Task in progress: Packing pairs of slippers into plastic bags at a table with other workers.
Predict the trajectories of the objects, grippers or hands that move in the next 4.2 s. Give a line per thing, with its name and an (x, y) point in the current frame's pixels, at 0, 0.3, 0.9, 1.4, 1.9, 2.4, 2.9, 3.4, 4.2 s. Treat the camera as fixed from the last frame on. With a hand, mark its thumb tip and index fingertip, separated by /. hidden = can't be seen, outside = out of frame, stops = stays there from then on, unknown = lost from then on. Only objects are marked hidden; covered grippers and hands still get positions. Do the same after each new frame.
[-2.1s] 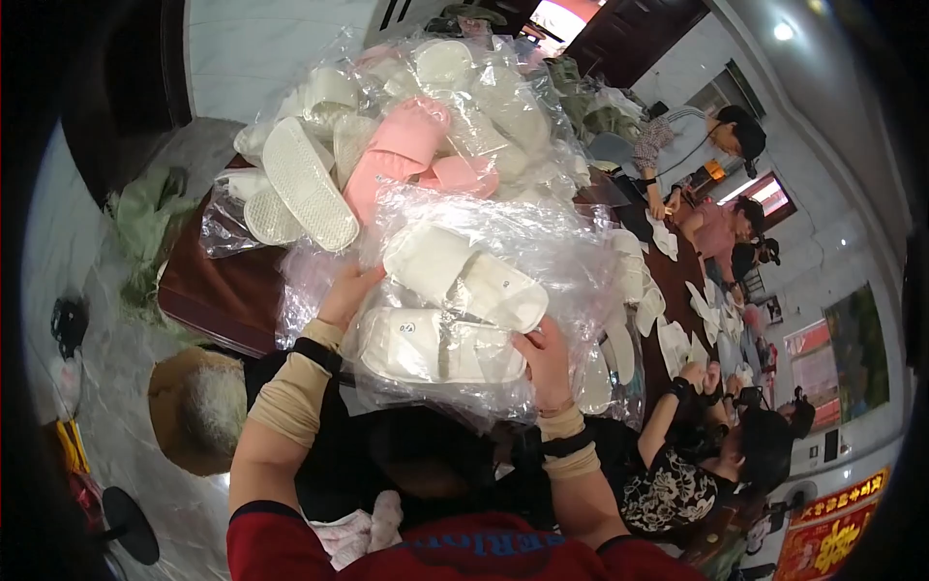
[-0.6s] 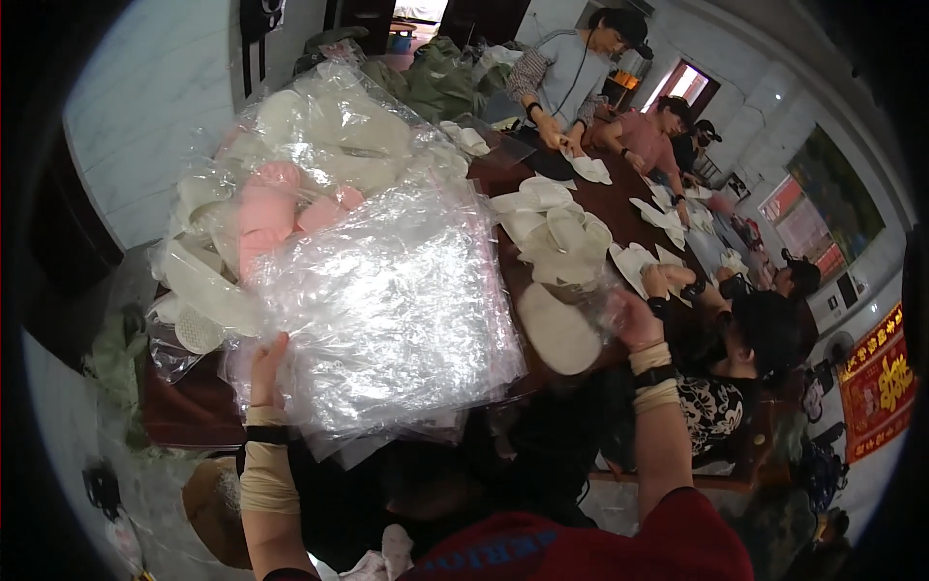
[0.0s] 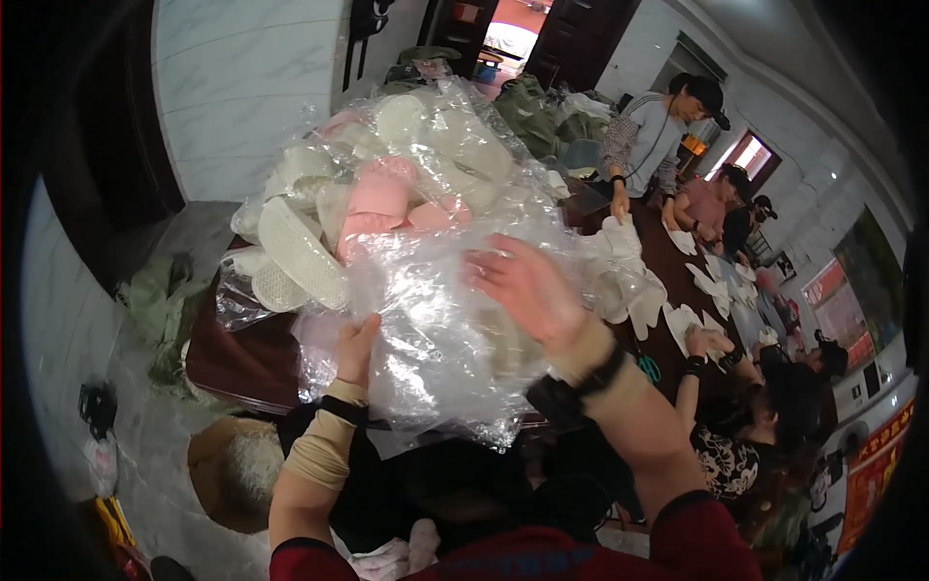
stack of clear plastic bags: (450, 327) (457, 316) (472, 289) (477, 295) (469, 299) (468, 334) (476, 327) (475, 340) (392, 367)
white slipper: hidden hidden (517, 363) (510, 370) (528, 384) (693, 262) hidden hidden hidden
white slipper: hidden (446, 345) (446, 345) (446, 345) (437, 362) (599, 321) (628, 294) stops
left hand: (376, 319)/(383, 321) (375, 309)/(385, 306) (379, 332)/(381, 321) (374, 332)/(379, 324) (370, 338)/(377, 332) (372, 337)/(374, 330) (376, 331)/(380, 330) (387, 318)/(389, 318) (220, 403)/(240, 390)
right hand: (516, 249)/(488, 236) (441, 263)/(427, 272) (565, 406)/(549, 405) (532, 369)/(534, 339) (542, 397)/(537, 355) (704, 266)/(698, 250) (641, 270)/(629, 261) (581, 336)/(582, 326) (592, 399)/(577, 401)

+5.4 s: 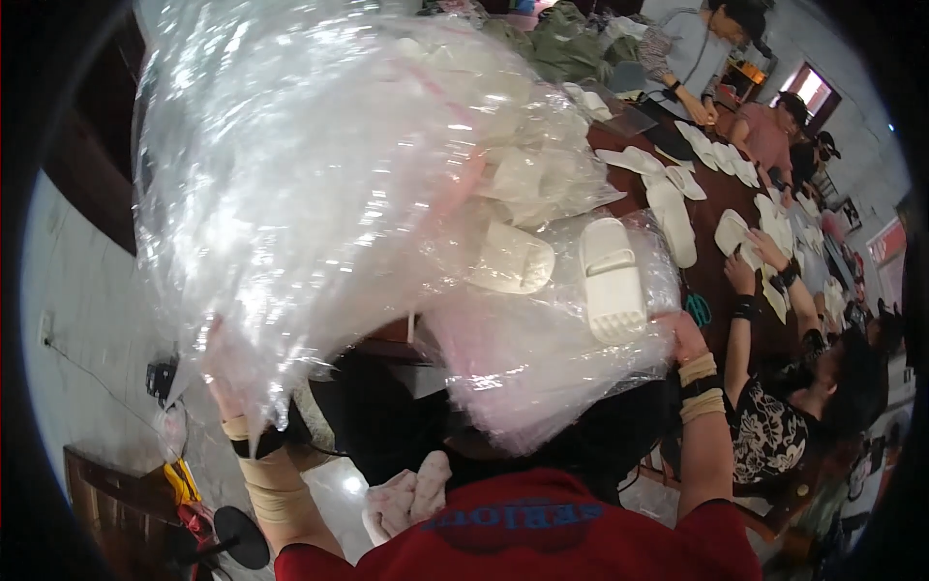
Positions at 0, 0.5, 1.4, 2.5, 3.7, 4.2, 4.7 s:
stack of clear plastic bags: (298, 189) (315, 165) (348, 123) (316, 214) (332, 231) (440, 204) (625, 282)
pinkish stack of plastic bags: (537, 356) (583, 345) (647, 327) stops
white slipper: (613, 279) (613, 279) (598, 283) (652, 207) (627, 194) stops
right hand: (658, 320)/(652, 315) (662, 318)/(667, 308) (626, 270)/(630, 268) (633, 271)/(624, 243) (619, 347)/(614, 329) (580, 408)/(582, 393) (668, 327)/(723, 230)

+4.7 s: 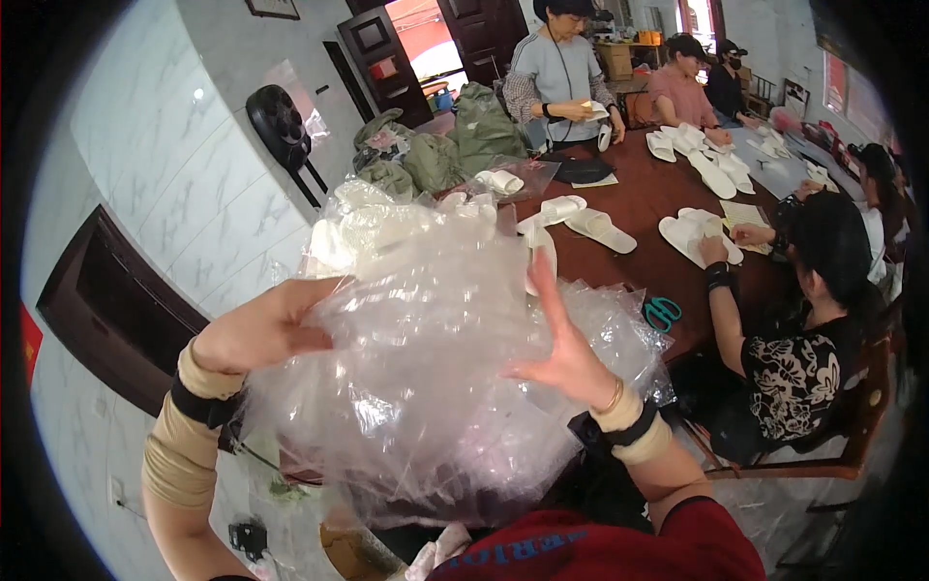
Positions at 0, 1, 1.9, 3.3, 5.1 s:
stack of clear plastic bags: (414, 363) (544, 347) (553, 362) (557, 344) (589, 172)
pinkish stack of plastic bags: (602, 349) (497, 453) (505, 434) (519, 432) (582, 208)
left hand: (331, 344)/(364, 287) (530, 376)/(544, 344) (550, 399)/(554, 366) (559, 392)/(550, 362) (625, 348)/(613, 309)
right hand: (500, 372)/(525, 263) (580, 376)/(577, 374) (580, 406)/(567, 397) (586, 369)/(590, 359) (608, 274)/(599, 272)

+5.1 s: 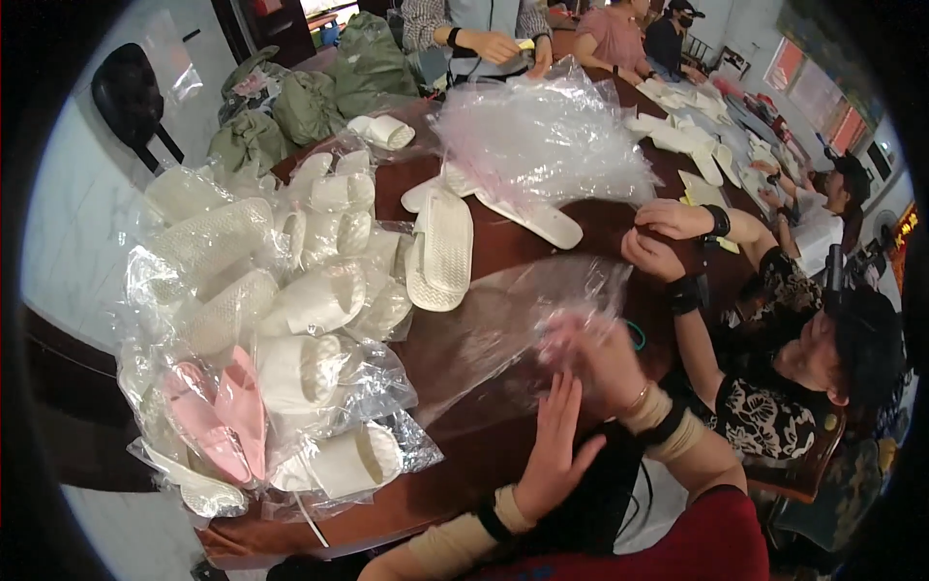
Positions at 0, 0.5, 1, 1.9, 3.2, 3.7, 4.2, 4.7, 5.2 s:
stack of clear plastic bags: (540, 142) (585, 107) stops
pinkish stack of plastic bags: (501, 177) (457, 153) hidden hidden hidden hidden hidden hidden hidden
clear plastic bag: (515, 334) (537, 108) hidden hidden hidden hidden hidden hidden hidden
clear plastic slipper bag: (356, 428) (356, 428) (356, 428) (411, 430) (403, 437) (388, 444) (368, 457) (369, 467) (304, 454)
white slipper: (337, 462) (337, 462) (337, 462) (425, 488) (396, 504) (389, 501) (367, 515) (251, 565) (371, 521)
white slipper: hidden hidden (297, 430) (390, 444) (370, 448) (378, 432) (358, 435) (217, 497) (358, 420)
left hand: (589, 434)/(574, 382) (579, 461)/(579, 415) (371, 488)/(347, 481) (349, 512)/(336, 507) (343, 484)/(338, 472) (338, 500)/(326, 477) (311, 517)/(309, 496) (211, 577)/(201, 558) (303, 539)/(299, 517)
right hand: (568, 329)/(550, 319) (663, 117)/(653, 102) (585, 224)/(566, 223) (487, 386)/(488, 385) (460, 407)/(448, 378) (441, 425)/(435, 390) (433, 434)/(428, 398) (432, 433)/(429, 396) (439, 427)/(435, 391)

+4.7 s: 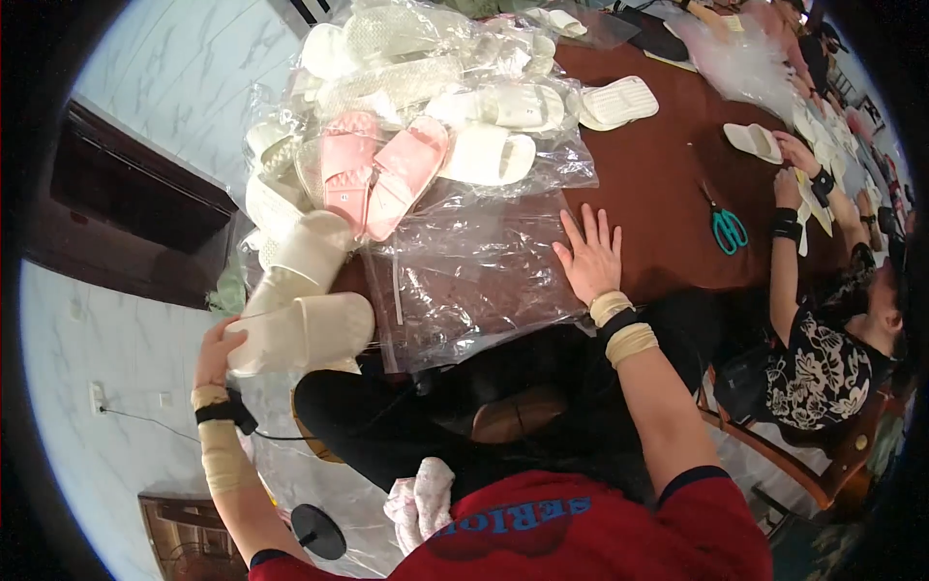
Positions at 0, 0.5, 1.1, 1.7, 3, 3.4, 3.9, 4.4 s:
clear plastic slipper bag: (472, 279) (415, 245) (428, 282) stops
white slipper: (300, 334) (477, 289) (506, 325) (512, 330) (590, 270) (604, 268) (580, 289) (577, 288)
white slipper: (302, 261) (499, 205) (509, 244) (508, 247) (533, 220) stops
teal-handled scissors: (726, 225) (726, 225) (726, 225) (726, 225) (700, 224) (696, 237) (605, 239) (607, 237)
left hand: (245, 337)/(246, 318) (391, 296)/(395, 278) (449, 295)/(435, 266) (450, 291)/(438, 266) (489, 287)/(486, 262) (574, 274)/(582, 254) (552, 279)/(556, 265) (542, 274)/(544, 265)
right hand: (558, 245)/(567, 212) (565, 243)/(573, 210) (567, 276)/(570, 268) (576, 273)/(561, 257) (711, 243)/(712, 214) (693, 256)/(703, 237) (624, 265)/(616, 223) (622, 260)/(620, 220)

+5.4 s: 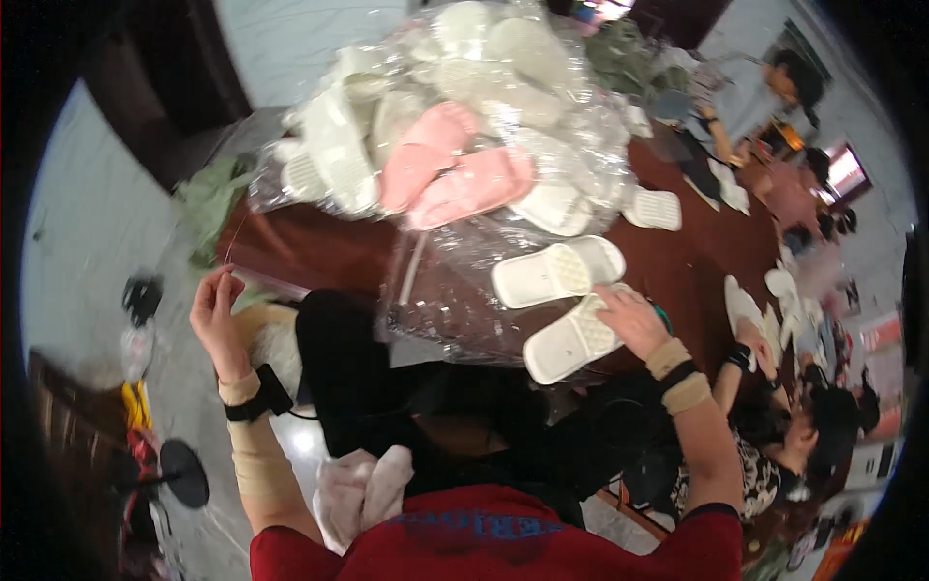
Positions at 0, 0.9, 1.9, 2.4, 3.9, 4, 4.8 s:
white slipper: (578, 337) (519, 317) (576, 270) (699, 243) stops
white slipper: (559, 272) (559, 272) (630, 247) (700, 222) hidden hidden hidden
bagged pair of white slippers: (566, 189) (566, 189) (566, 189) (566, 189) (562, 203) (575, 204) (677, 279)
left hand: (226, 278)/(230, 269) (483, 307)/(484, 273) (523, 316)/(534, 283) (522, 312)/(523, 278) (532, 309)/(532, 277) (534, 310)/(535, 277) (509, 292)/(506, 251)
right hand: (609, 323)/(604, 317) (542, 308)/(557, 307) (598, 258)/(611, 260) (648, 235)/(660, 211) (628, 213)/(626, 198) (639, 222)/(639, 203) (687, 322)/(689, 302)

